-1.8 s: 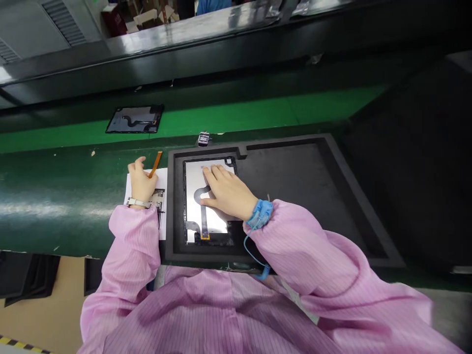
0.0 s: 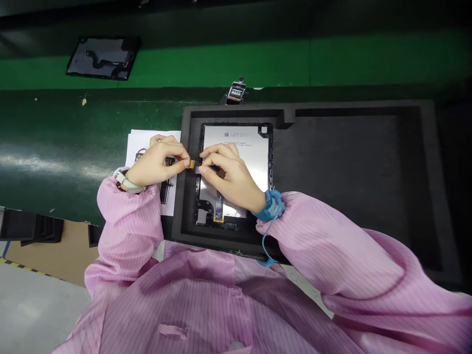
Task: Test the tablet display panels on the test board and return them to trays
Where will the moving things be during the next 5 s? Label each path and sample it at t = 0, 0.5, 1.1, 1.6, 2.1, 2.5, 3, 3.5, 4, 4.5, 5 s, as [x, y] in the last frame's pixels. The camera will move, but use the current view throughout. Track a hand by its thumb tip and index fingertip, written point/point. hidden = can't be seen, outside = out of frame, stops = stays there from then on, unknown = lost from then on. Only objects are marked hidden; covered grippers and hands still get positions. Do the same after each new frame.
tablet display panel: [235, 177] [235, 177] [235, 177] [235, 177] [235, 177] [235, 177] [235, 177] [233, 171] [212, 173] [169, 174] [204, 166]
left hand: [189, 163]/[186, 169] [192, 168]/[187, 175] [193, 168]/[188, 174] [200, 169]/[188, 174] [196, 168]/[189, 172] [149, 186]/[154, 178] [161, 199]/[165, 185] [215, 221]/[204, 197] [194, 197]/[197, 193] [162, 162]/[158, 128] [156, 166]/[167, 155]
right hand: [200, 168]/[204, 175] [198, 168]/[201, 175] [198, 168]/[202, 175] [196, 167]/[201, 175] [193, 167]/[198, 174] [247, 195]/[248, 165] [272, 205]/[280, 181] [259, 200]/[257, 186] [251, 219]/[229, 183] [212, 212]/[209, 176] [219, 222]/[237, 172]

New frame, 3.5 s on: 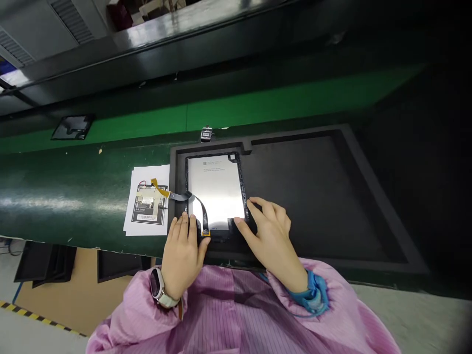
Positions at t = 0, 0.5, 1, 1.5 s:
tablet display panel: [216, 193] [192, 195] [161, 198] [188, 191]
left hand: [205, 236]/[195, 216] [177, 213]/[185, 212] [153, 190]/[151, 168] [151, 193]/[160, 185]
right hand: [239, 215]/[240, 204] [211, 224]/[199, 201] [193, 225]/[192, 197] [196, 230]/[201, 192]

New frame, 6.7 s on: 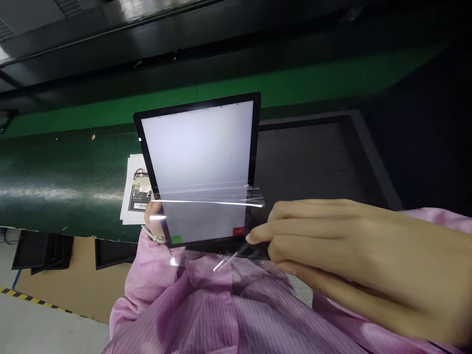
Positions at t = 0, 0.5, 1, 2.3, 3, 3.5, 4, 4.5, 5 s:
tablet display panel: [201, 172] [193, 183] hidden [205, 169] [204, 170] [197, 178] [202, 176] [224, 175] [228, 175]
clear protective film: hidden [201, 174] [187, 160] [235, 176] [261, 190] hidden hidden hidden hidden
left hand: [154, 191]/[168, 186] [159, 181]/[171, 169] unknown

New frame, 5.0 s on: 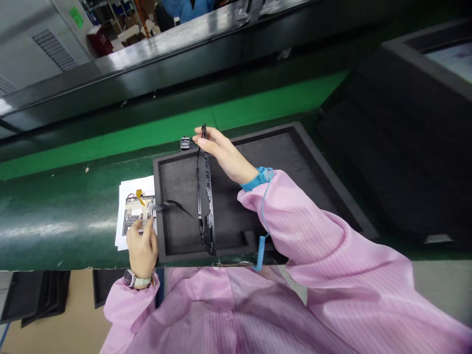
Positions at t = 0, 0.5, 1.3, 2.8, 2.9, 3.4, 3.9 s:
tablet display panel: [206, 192] [223, 193] [197, 203] [197, 203] [197, 203] [194, 199] [192, 213]
left hand: [151, 229]/[153, 217] [144, 218]/[139, 202] [152, 199]/[158, 206] [167, 232]/[164, 216] [170, 230]/[169, 214] [170, 227]/[171, 215] [161, 239]/[162, 225]
right hand: [196, 140]/[193, 132] [226, 163]/[219, 150] [161, 208]/[163, 208] [250, 202]/[249, 199] [241, 212]/[240, 208] [218, 216]/[217, 200] [239, 227]/[226, 195]

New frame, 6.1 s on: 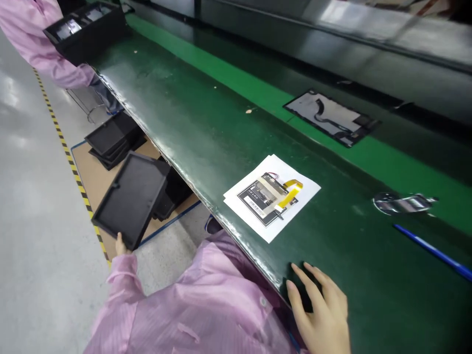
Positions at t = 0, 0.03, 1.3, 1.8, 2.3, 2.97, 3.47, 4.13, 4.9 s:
test board with orange flex cable on paper: [271, 198] [271, 198] [271, 198] [271, 198] [271, 198] [271, 198] [271, 198] [265, 173] [233, 139]
blue pen: [431, 252] [431, 252] [431, 252] [431, 252] [431, 252] [431, 252] [431, 252] [393, 222] [315, 148]
right hand: [289, 286]/[290, 268] [290, 286]/[291, 269] [277, 240]/[270, 244] unknown

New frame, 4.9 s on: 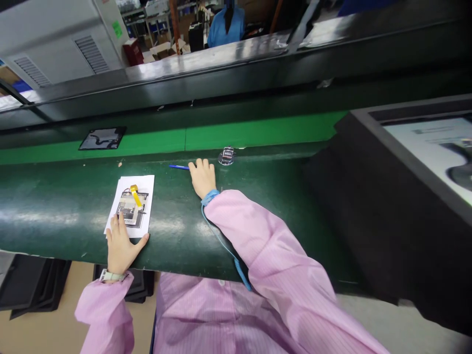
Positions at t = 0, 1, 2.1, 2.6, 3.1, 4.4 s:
blue pen: [183, 167] [165, 166] stops
black foam tray with two display panels: [435, 152] outside hidden [236, 240] [230, 228] [229, 229]
left hand: [146, 231]/[120, 213] [373, 254]/[359, 226] unknown
right hand: [194, 171]/[190, 168] [468, 287]/outside unknown

